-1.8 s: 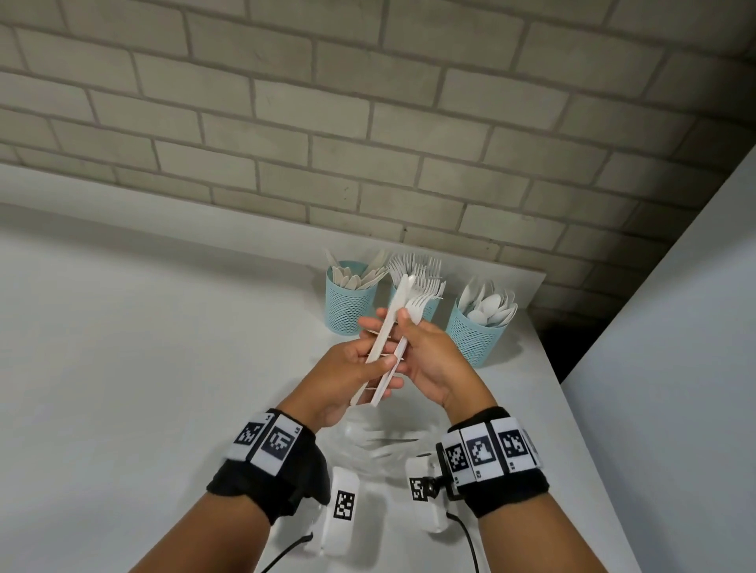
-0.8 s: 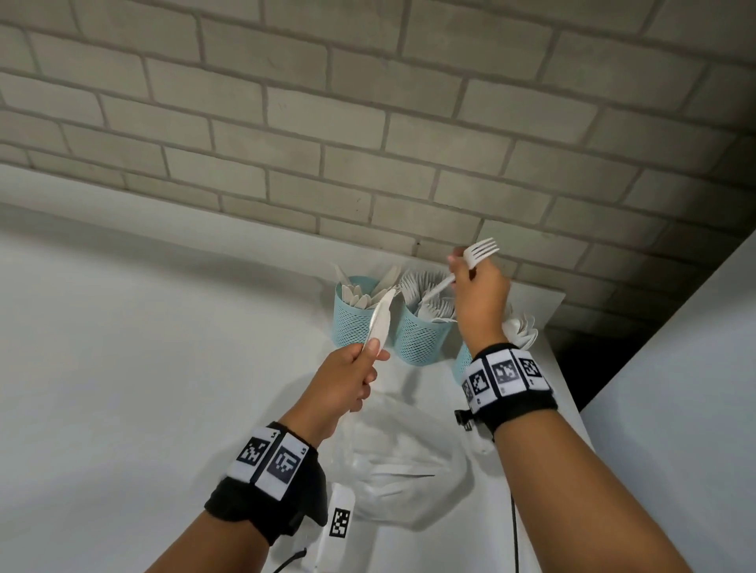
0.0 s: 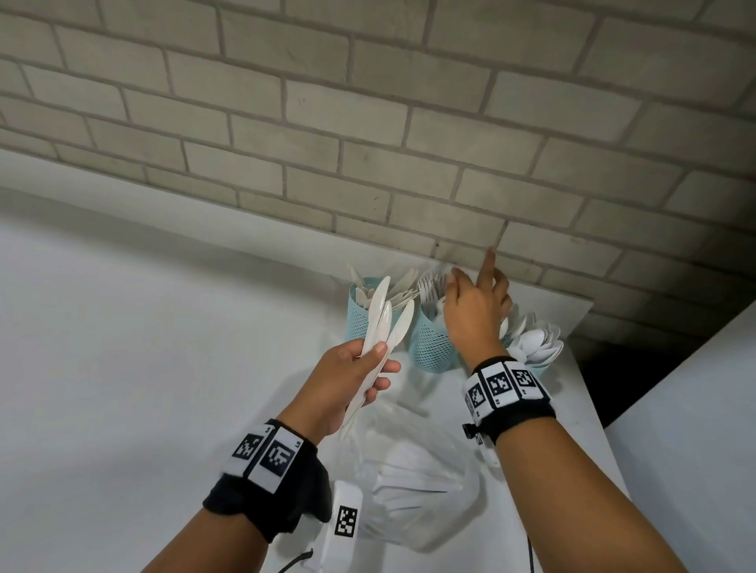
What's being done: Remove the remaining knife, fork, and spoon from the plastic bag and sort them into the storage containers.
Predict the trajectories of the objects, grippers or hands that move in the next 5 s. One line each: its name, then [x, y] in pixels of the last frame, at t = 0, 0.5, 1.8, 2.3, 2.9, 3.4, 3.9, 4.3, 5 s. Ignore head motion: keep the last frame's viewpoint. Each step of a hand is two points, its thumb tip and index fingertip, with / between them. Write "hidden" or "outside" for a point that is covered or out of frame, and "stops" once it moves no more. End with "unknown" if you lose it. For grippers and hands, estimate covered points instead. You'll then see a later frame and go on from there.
clear plastic bag: [411, 479] [411, 479] [411, 479] [396, 488] [382, 497] [391, 495] [390, 494] [395, 487] [412, 482]
few white plastic knives: [378, 337] [394, 342] [416, 267] [377, 297] hidden hidden hidden hidden hidden
bunch of white plastic spoons: hidden hidden hidden hidden hidden hidden hidden [392, 469] [457, 371]
left hand: [385, 338]/[392, 341] [401, 343]/[409, 348] [366, 431]/[381, 410] [355, 464]/[383, 420] [363, 505]/[374, 444] [370, 502]/[391, 441] [381, 488]/[395, 422] [360, 475]/[385, 415] [424, 449]/[409, 400]
right hand: [452, 278]/[452, 275] [390, 319]/[384, 325] [416, 242]/[417, 242] [398, 274]/[379, 270] [395, 482]/[379, 459] [385, 513]/[384, 480] [387, 484]/[392, 464] [401, 481]/[421, 479] [443, 370]/[430, 369]

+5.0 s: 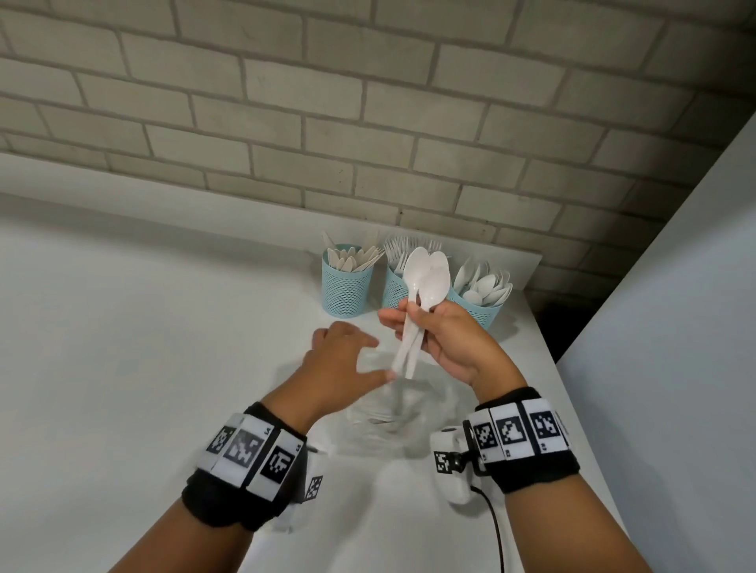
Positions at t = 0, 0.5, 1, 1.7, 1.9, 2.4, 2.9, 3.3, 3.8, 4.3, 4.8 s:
clear plastic bag: [390, 416] [390, 416] [390, 416] [390, 416] [390, 416] [390, 416] [390, 416] [386, 411] [363, 409] [366, 403] [367, 400]
bunch of white plastic spoons: [418, 305] [389, 306] [394, 314] [418, 320] [455, 303] [496, 267] hidden hidden hidden hidden hidden
left hand: [394, 370]/[381, 337] [388, 315]/[404, 324] [381, 324]/[400, 332] [384, 315]/[397, 348] [365, 311]/[366, 323] [376, 384]/[372, 371] [358, 394]/[371, 373] [360, 416]/[370, 373] [320, 406]/[342, 356] [309, 412]/[339, 343] [346, 396]/[346, 334]
right hand: [407, 305]/[396, 305] [379, 301]/[364, 296] [416, 277]/[409, 269] [426, 294]/[430, 293] [484, 275]/[486, 274] [516, 229]/[517, 232] [465, 276]/[467, 254] [399, 316]/[384, 324] [367, 434]/[362, 385] [393, 405]/[389, 398] [382, 408]/[386, 404]

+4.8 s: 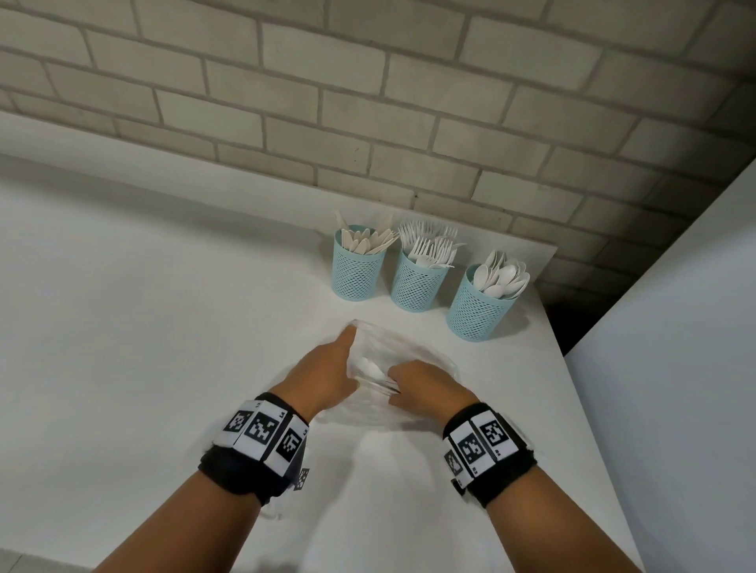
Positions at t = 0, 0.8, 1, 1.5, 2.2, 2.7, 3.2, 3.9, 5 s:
clear plastic bag: [376, 384] [376, 377] [383, 380] [394, 380] [393, 388] stops
bunch of white plastic spoons: [378, 378] [382, 374] [396, 369] [459, 334] [436, 314] [421, 316] [405, 316] [394, 293] [369, 243]
white plastic knife: hidden hidden hidden hidden hidden [411, 311] [392, 303] [393, 277] [371, 233]
left hand: [356, 379]/[358, 317] [341, 368]/[346, 317] [334, 375]/[351, 316] [352, 401]/[344, 320] [428, 356]/[414, 322] [421, 333]/[425, 347] [403, 323]/[421, 326] [390, 297]/[396, 294] [365, 248]/[365, 245]
right hand: [390, 393]/[394, 389] [393, 386]/[384, 388] [409, 386]/[392, 392] [431, 321]/[414, 334] [416, 283]/[385, 291] [407, 289]/[372, 301] [411, 290]/[396, 295] [394, 251]/[395, 263] [363, 211]/[375, 216]

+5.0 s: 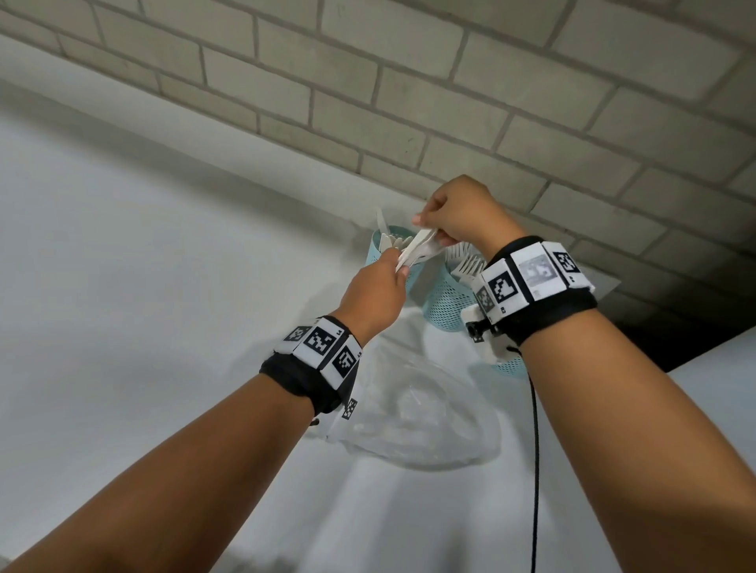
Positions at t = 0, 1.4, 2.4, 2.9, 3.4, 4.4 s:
bunch of white plastic spoons: [411, 254] [390, 262] [436, 275] [468, 296] [500, 300] [565, 303]
white plastic knife: [415, 243] [412, 222] hidden hidden hidden hidden
left hand: [406, 260]/[405, 255] [389, 279]/[377, 297] [433, 279]/[452, 298] [473, 303]/[481, 335] [481, 301]/[476, 333] [431, 333]/[420, 316]
right hand: [410, 217]/[422, 224] [430, 205]/[415, 206] [470, 238]/[465, 227] [506, 252]/[495, 283] [519, 264]/[523, 254] [623, 260]/[608, 252]

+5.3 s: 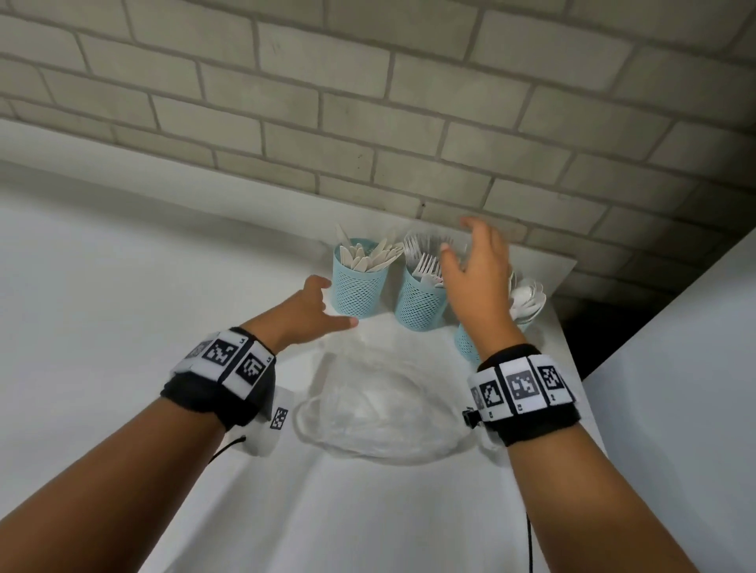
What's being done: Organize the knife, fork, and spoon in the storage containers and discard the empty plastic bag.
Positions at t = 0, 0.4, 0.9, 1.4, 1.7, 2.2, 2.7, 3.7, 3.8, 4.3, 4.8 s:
large bundle of white plastic knives: [367, 256] [367, 256] [354, 251] [362, 244] [367, 241] [348, 235] [358, 248] [359, 243] [360, 242] stops
large bundle of white plastic forks: [425, 260] [425, 260] [425, 260] [425, 260] [425, 260] [425, 260] [425, 260] [425, 260] [425, 260] [419, 233] [428, 251]
left hand: [358, 320]/[327, 282] [370, 300]/[326, 246] [372, 284]/[370, 260] [375, 296]/[348, 261] [371, 299]/[346, 257] [377, 293]/[348, 260] [370, 298]/[343, 256] [370, 297]/[343, 252] [369, 298]/[341, 252] [369, 294]/[331, 251] [408, 283]/[397, 282]
right hand: [447, 244]/[459, 220] [360, 280]/[375, 268] [326, 256]/[390, 214] [348, 237]/[356, 226] [354, 232]/[373, 217] [322, 238]/[358, 212] [345, 213]/[355, 222] [356, 218]/[376, 201] [356, 216]/[380, 196] [422, 235]/[430, 210] [418, 261]/[464, 236]

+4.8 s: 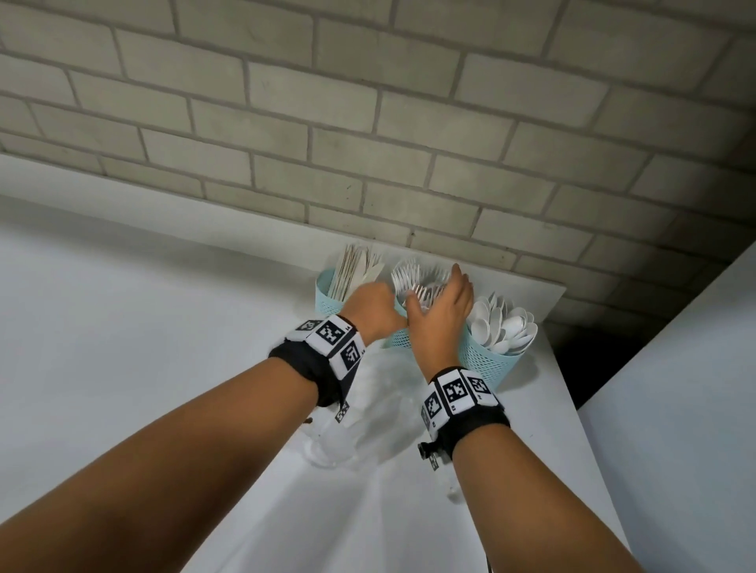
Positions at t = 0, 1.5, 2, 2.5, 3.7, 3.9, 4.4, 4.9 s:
left hand: [398, 314]/[387, 315] [432, 325]/[402, 287] [426, 327]/[410, 292] [430, 332]/[403, 293] stops
right hand: [409, 293]/[453, 267] [400, 272]/[434, 246] [390, 291]/[441, 249] [414, 268]/[444, 237] [414, 264]/[423, 242] [423, 258]/[422, 252] [429, 302]/[437, 292] [448, 281]/[434, 276]

